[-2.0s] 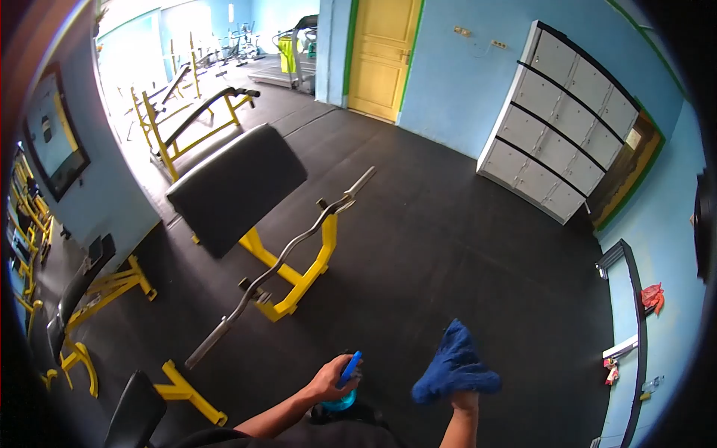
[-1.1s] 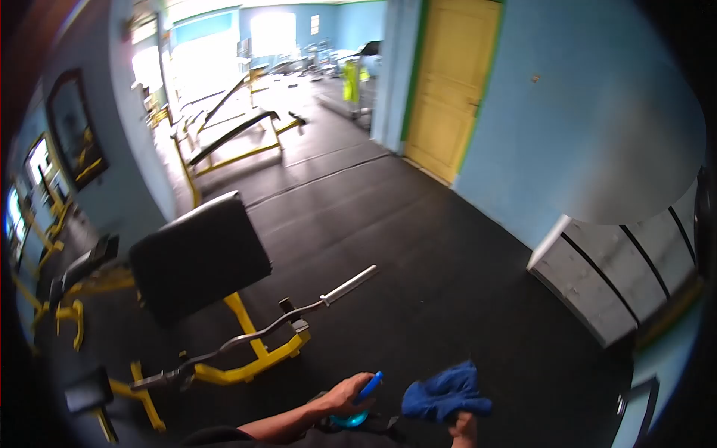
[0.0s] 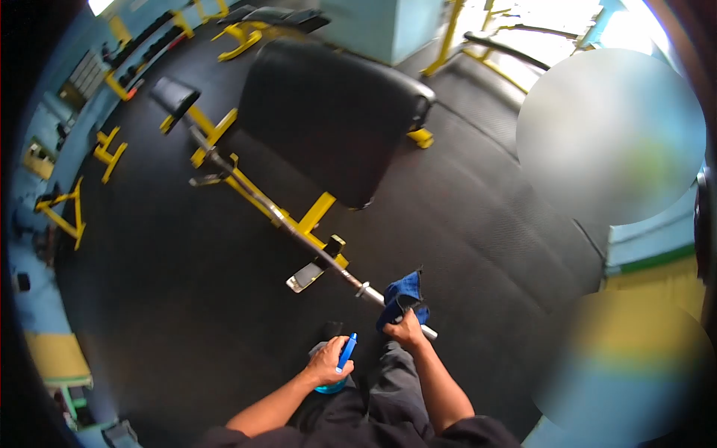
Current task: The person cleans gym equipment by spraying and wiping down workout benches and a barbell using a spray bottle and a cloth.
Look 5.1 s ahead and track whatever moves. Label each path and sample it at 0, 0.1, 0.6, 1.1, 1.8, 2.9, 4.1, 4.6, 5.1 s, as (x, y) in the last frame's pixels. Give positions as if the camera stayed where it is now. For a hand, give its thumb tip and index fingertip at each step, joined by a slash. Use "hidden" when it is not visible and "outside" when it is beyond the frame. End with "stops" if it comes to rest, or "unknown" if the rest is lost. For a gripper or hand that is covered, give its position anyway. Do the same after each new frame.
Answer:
teal spray bottle with blue trigger: (339, 367) (342, 368) (360, 372) (372, 371) (349, 361) (266, 306) (216, 245) (185, 233) (172, 197)
blue and gray cloth: (403, 299) (381, 292) (418, 329) (409, 323) (330, 260) (303, 216) (238, 181) (220, 168) (214, 162)
left hand: (352, 364)/(351, 342) (352, 364)/(346, 344) (367, 367)/(357, 353) (379, 368)/(368, 354) (358, 355)/(346, 341) (274, 300)/(265, 290) (220, 241)/(220, 235) (187, 230)/(187, 225) (175, 193)/(176, 193)
right hand: (386, 325)/(396, 305) (369, 317)/(378, 300) (418, 343)/(425, 323) (407, 335)/(416, 320) (345, 280)/(342, 259) (305, 228)/(304, 216) (240, 191)/(239, 171) (220, 172)/(223, 157) (215, 156)/(218, 155)

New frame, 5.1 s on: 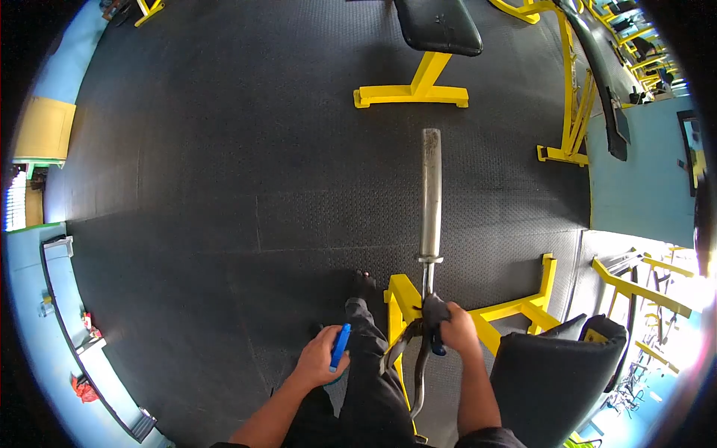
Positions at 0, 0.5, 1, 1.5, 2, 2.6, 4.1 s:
teal spray bottle with blue trigger: (336, 353) (353, 318) (332, 271) (304, 275) (268, 340) (167, 440) outside
blue and gray cloth: (434, 319) (425, 224) (424, 194) (411, 153) (291, 297) (142, 416) outside
left hand: (348, 355)/(342, 329) (366, 318)/(363, 291) (344, 279)/(346, 247) (314, 283)/(312, 252) (283, 343)/(267, 298) outside/(158, 422) outside
right hand: (444, 316)/(447, 308) (408, 245)/(419, 225) (418, 216)/(418, 184) (417, 136)/(421, 132) (281, 282)/(289, 266) (151, 426)/(142, 409) outside

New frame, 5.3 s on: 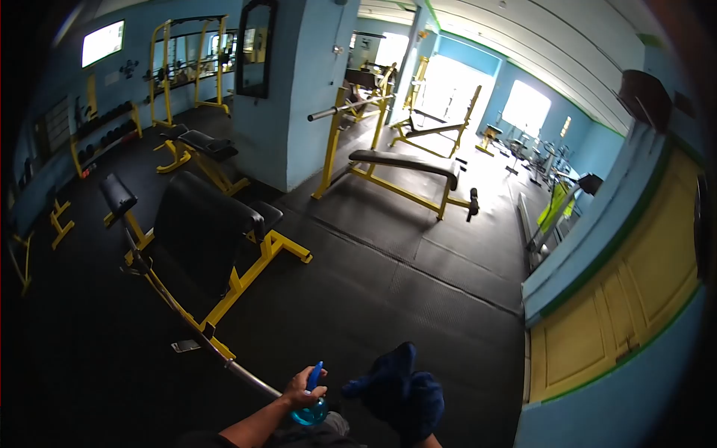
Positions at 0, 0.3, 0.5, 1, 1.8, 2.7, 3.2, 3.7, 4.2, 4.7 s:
teal spray bottle with blue trigger: (310, 398) (343, 349) (360, 309) (328, 266) (275, 212) (263, 207) (265, 205) (272, 220) (271, 215) (272, 205)
blue and gray cloth: (400, 389) (413, 336) (446, 288) (381, 213) (291, 178) (237, 183) (236, 196) (244, 228) (261, 230) (264, 226)
left hand: (325, 390)/(323, 374) (354, 338)/(349, 326) (370, 299)/(364, 289) (332, 259)/(320, 253) (276, 206)/(261, 203) (261, 201)/(253, 209) (262, 202)/(257, 208) (270, 215)/(258, 223) (272, 210)/(263, 216) (273, 205)/(263, 208)
right hand: (357, 402)/(355, 396) (404, 331)/(400, 329) (429, 285)/(423, 286) (380, 213)/(377, 212) (278, 181)/(275, 183) (230, 190)/(227, 190) (234, 200)/(229, 204) (243, 222)/(235, 221) (261, 238)/(252, 233) (252, 222)/(254, 229)

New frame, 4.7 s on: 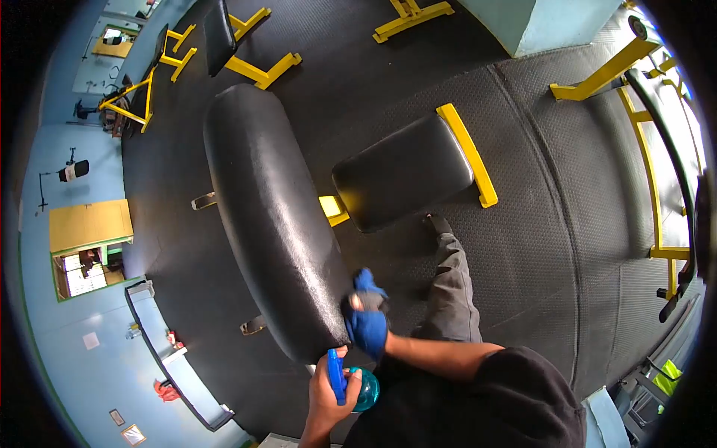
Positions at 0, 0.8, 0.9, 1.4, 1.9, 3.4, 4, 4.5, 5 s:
teal spray bottle with blue trigger: (351, 384) (329, 347) (330, 345) (321, 337) (310, 327) (239, 214) (257, 239) (242, 228) (240, 235)
blue and gray cloth: (366, 314) (350, 255) (325, 205) (280, 168) (246, 191) (253, 142) (291, 121) (258, 98) (335, 148)
left hand: (359, 375)/(343, 355) (329, 331)/(313, 312) (330, 328)/(313, 309) (322, 316)/(309, 302) (319, 311)/(302, 291) (255, 202)/(237, 184) (274, 229)/(254, 212) (265, 225)/(236, 210) (257, 226)/(231, 211)
right hand: (347, 296)/(348, 305) (323, 228)/(322, 235) (296, 181)/(310, 189) (256, 174)/(276, 153) (249, 204)/(222, 186) (233, 155)/(243, 139) (285, 105)/(281, 123) (245, 88)/(256, 99) (311, 130)/(307, 136)

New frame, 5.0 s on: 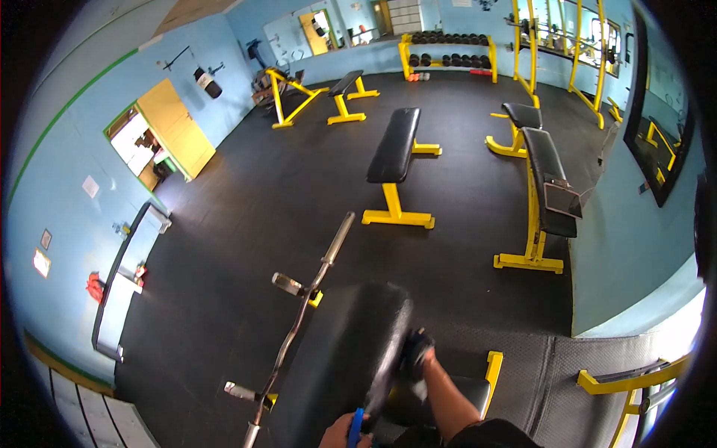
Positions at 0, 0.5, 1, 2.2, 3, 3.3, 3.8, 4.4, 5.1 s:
teal spray bottle with blue trigger: (356, 431) (357, 440) (349, 435) (288, 408) (298, 388) (298, 391) (274, 391) (273, 393) (261, 405)
blue and gray cloth: (414, 358) (378, 321) (382, 310) (350, 313) (330, 354) (334, 314) (329, 311) (325, 306) (347, 302)
left hand: (373, 437)/(358, 411) (373, 434)/(364, 416) (359, 421)/(351, 406) (295, 407)/(292, 387) (304, 388)/(303, 374) (302, 392)/(305, 378) (278, 389)/(280, 378) (275, 390)/(277, 378) (263, 403)/(263, 392)
right hand: (412, 335)/(403, 330) (361, 339)/(372, 318) (352, 322)/(358, 306) (324, 315)/(336, 294) (314, 370)/(317, 355) (312, 314)/(320, 295) (315, 314)/(320, 298) (315, 306)/(325, 293) (338, 307)/(350, 297)

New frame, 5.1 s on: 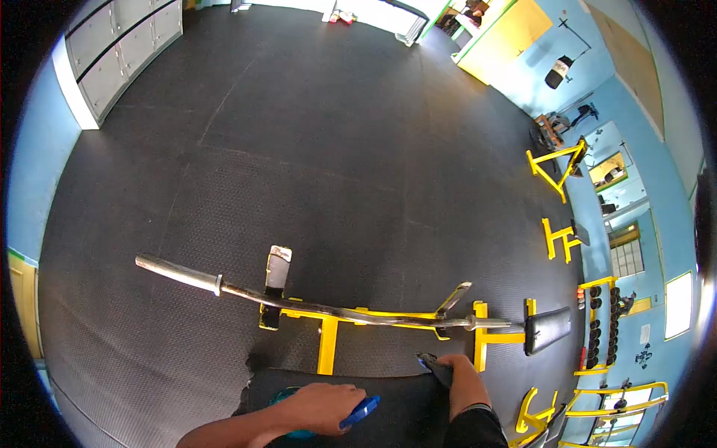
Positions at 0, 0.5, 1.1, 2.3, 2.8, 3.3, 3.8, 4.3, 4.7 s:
teal spray bottle with blue trigger: (330, 412) (282, 420) outside outside outside outside outside (193, 440) (196, 410)
blue and gray cloth: (437, 367) (366, 389) outside outside outside outside outside (285, 441) (276, 397)
left hand: (347, 428)/(358, 406) (304, 433)/(310, 406) outside outside outside outside outside outside/(214, 422) (209, 423)/(221, 400)
right hand: (431, 361)/(440, 365) (348, 390)/(354, 374) (416, 444)/(430, 418) outside outside outside outside (248, 442)/(259, 416) (239, 403)/(253, 382)

